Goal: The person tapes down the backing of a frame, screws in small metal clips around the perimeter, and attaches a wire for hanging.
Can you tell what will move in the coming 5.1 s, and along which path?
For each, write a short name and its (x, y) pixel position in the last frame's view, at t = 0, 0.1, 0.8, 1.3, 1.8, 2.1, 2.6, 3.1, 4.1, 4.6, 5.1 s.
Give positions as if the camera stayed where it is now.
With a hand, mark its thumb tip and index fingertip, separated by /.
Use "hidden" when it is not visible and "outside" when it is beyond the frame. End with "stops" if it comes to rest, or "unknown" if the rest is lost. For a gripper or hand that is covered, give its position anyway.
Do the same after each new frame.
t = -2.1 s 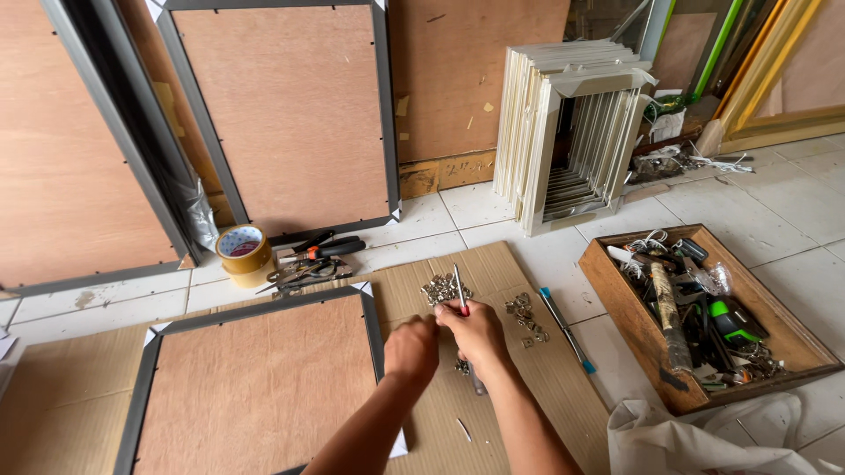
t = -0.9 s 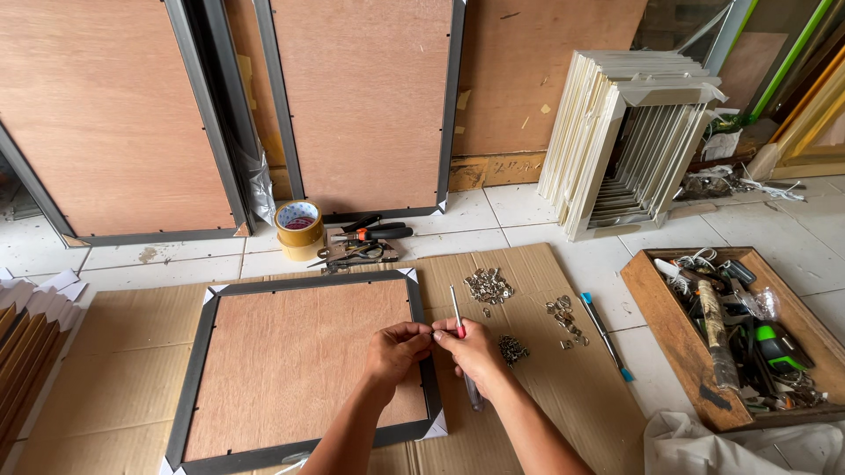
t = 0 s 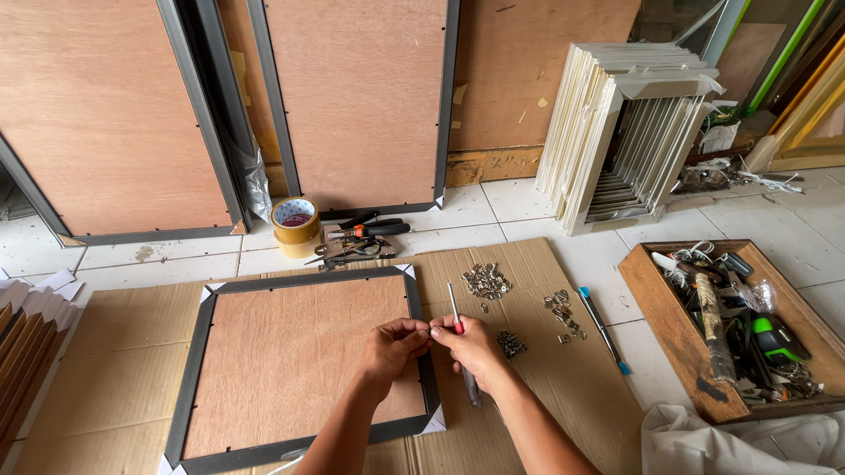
right hand: (433, 330)/(433, 328) (432, 332)/(429, 322) (435, 327)/(432, 331) (437, 324)/(447, 338) (435, 327)/(437, 329) (435, 322)/(452, 342) (438, 318)/(455, 343) (433, 325)/(433, 331) (437, 327)/(436, 324) (437, 328)/(439, 324) (439, 329)/(445, 323)

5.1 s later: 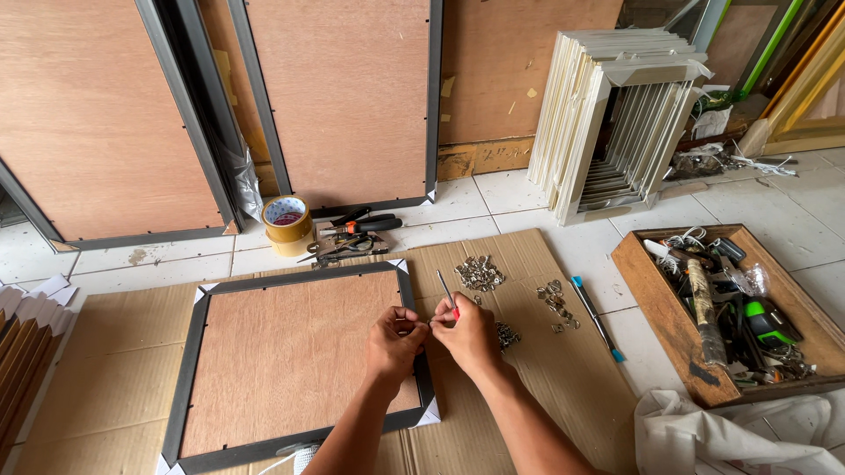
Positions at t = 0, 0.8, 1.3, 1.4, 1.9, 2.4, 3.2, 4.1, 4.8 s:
screwdriver with red and clear handle: (458, 317) (461, 317) (459, 317) (461, 319) (464, 318) (466, 314) (468, 320) (460, 325) (455, 348)
small metal ring hanger: (425, 323) (424, 322) (425, 324) (424, 323) (425, 324) (428, 325) (426, 323) (408, 312) (411, 312)
left hand: (426, 327)/(417, 322) (424, 329)/(411, 322) (424, 327)/(412, 322) (424, 328)/(413, 322) (425, 328)/(413, 322) (430, 327)/(430, 332) (425, 328)/(427, 330) (408, 317)/(415, 319) (409, 315)/(411, 311)
right hand: (434, 324)/(440, 317) (435, 326)/(437, 317) (434, 321)/(438, 314) (433, 322)/(439, 313) (432, 323)/(445, 316) (434, 325)/(453, 317) (433, 323)/(459, 316) (436, 329)/(447, 327) (447, 355)/(446, 363)

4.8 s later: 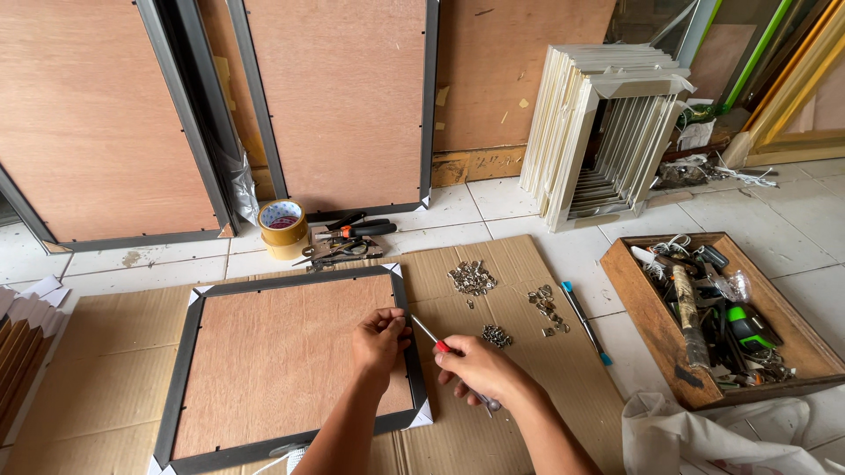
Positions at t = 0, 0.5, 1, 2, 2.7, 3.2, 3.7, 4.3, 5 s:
screwdriver with red and clear handle: (446, 350) (449, 349) (447, 351) (445, 355) (448, 351) (439, 347) (418, 335) (416, 335) (412, 340)
small metal ring hanger: (404, 315) (408, 318) (408, 316) (407, 315) (398, 324) (390, 338) (412, 352) stops
left hand: (401, 318)/(404, 315) (405, 319)/(407, 316) (408, 315)/(409, 317) (409, 319)/(412, 317) (398, 329)/(406, 329) (402, 341)/(405, 338) (409, 351)/(414, 348) (406, 357)/(413, 351) (406, 360)/(411, 352)
right hand: (439, 357)/(437, 365) (443, 356)/(442, 365) (441, 357)/(438, 367) (427, 351)/(442, 363) (467, 377)/(459, 350) (467, 360)/(455, 341) (436, 326)/(424, 327) (425, 329)/(420, 326) (415, 323)/(426, 337)

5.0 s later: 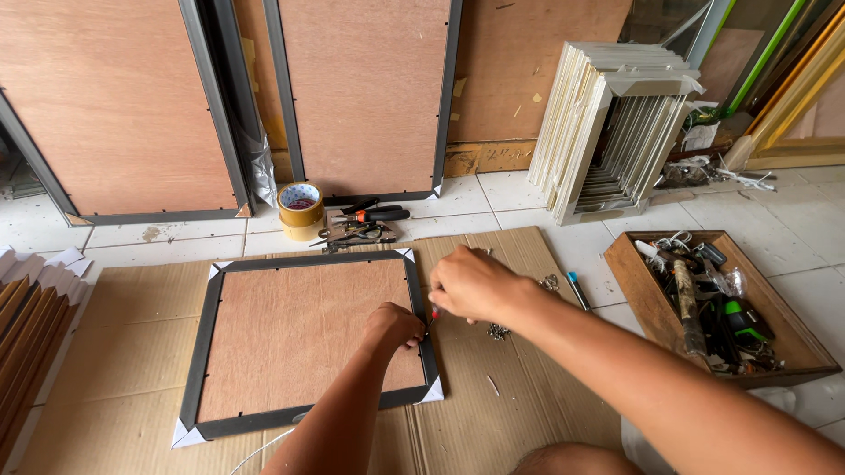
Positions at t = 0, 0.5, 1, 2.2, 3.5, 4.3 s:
left hand: (419, 339)/(424, 332) (420, 338)/(424, 333) (419, 339)/(422, 333) (420, 339)/(423, 334) (433, 355)/(424, 318) (436, 365)/(434, 329)
right hand: (440, 298)/(449, 311) (447, 302)/(439, 303) (448, 305)/(440, 309) (443, 317)/(443, 286) (448, 285)/(478, 295) (465, 286)/(441, 303)

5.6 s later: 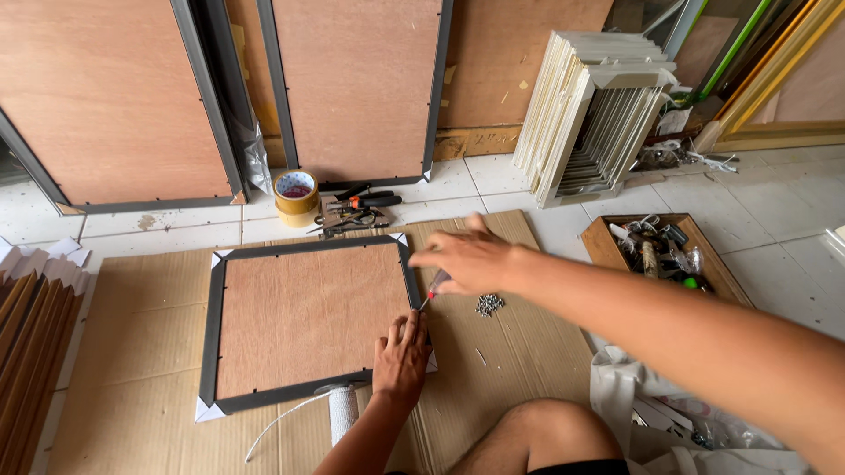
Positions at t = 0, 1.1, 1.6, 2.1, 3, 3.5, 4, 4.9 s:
screwdriver with red and clear handle: (432, 293) (426, 301) (426, 299) (427, 296) (426, 292) (426, 297) (453, 303) (478, 344)
left hand: (427, 347)/(421, 313) (428, 350)/(421, 316) (427, 350)/(421, 315) (428, 349)/(422, 316) (430, 347)/(424, 314) (430, 350)/(424, 316) (438, 361)/(424, 321) (449, 389)/(428, 355)
right hand: (436, 300)/(408, 267) (422, 302)/(430, 292) (421, 293)/(421, 290) (431, 293)/(415, 284) (439, 285)/(409, 285) (438, 297)/(443, 291) (464, 298)/(488, 311) (504, 325)/(496, 331)

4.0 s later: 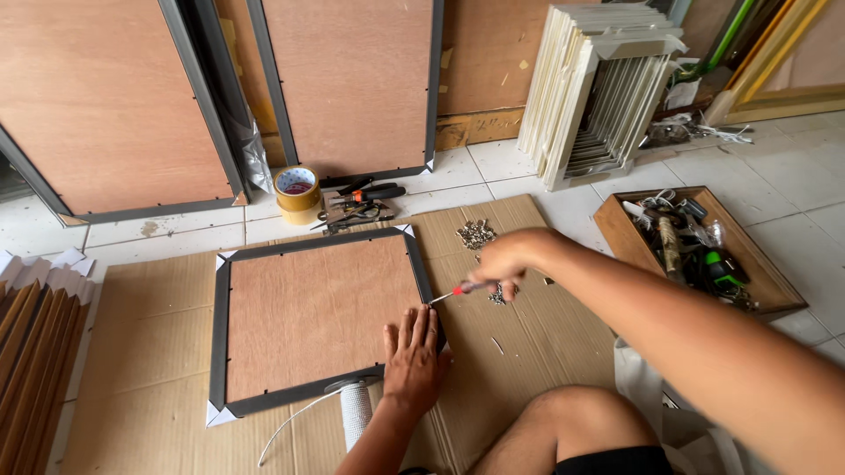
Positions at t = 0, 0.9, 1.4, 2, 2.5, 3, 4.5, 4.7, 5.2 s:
screwdriver with red and clear handle: (461, 289) (490, 332) stops
small metal ring hanger: hidden hidden hidden hidden (421, 302) hidden (341, 333) (342, 332) hidden
small silver screw: hidden hidden hidden (503, 289) hidden hidden (348, 332) (348, 327) (365, 321)
left hand: (450, 351)/(432, 311) (463, 379)/(439, 345) (482, 266)/(493, 264) (487, 266)/(482, 269) (440, 299)/(444, 293) (236, 400)/(246, 388) (340, 334)/(340, 338) (341, 333)/(338, 337) (329, 354)/(345, 340)
right hand: (472, 282)/(498, 295) (515, 310)/(508, 316) (522, 285)/(516, 280) (504, 295)/(502, 288) (486, 302)/(485, 301) (388, 341)/(390, 342) (350, 332)/(345, 330) (353, 330)/(349, 326) (365, 326)/(362, 322)

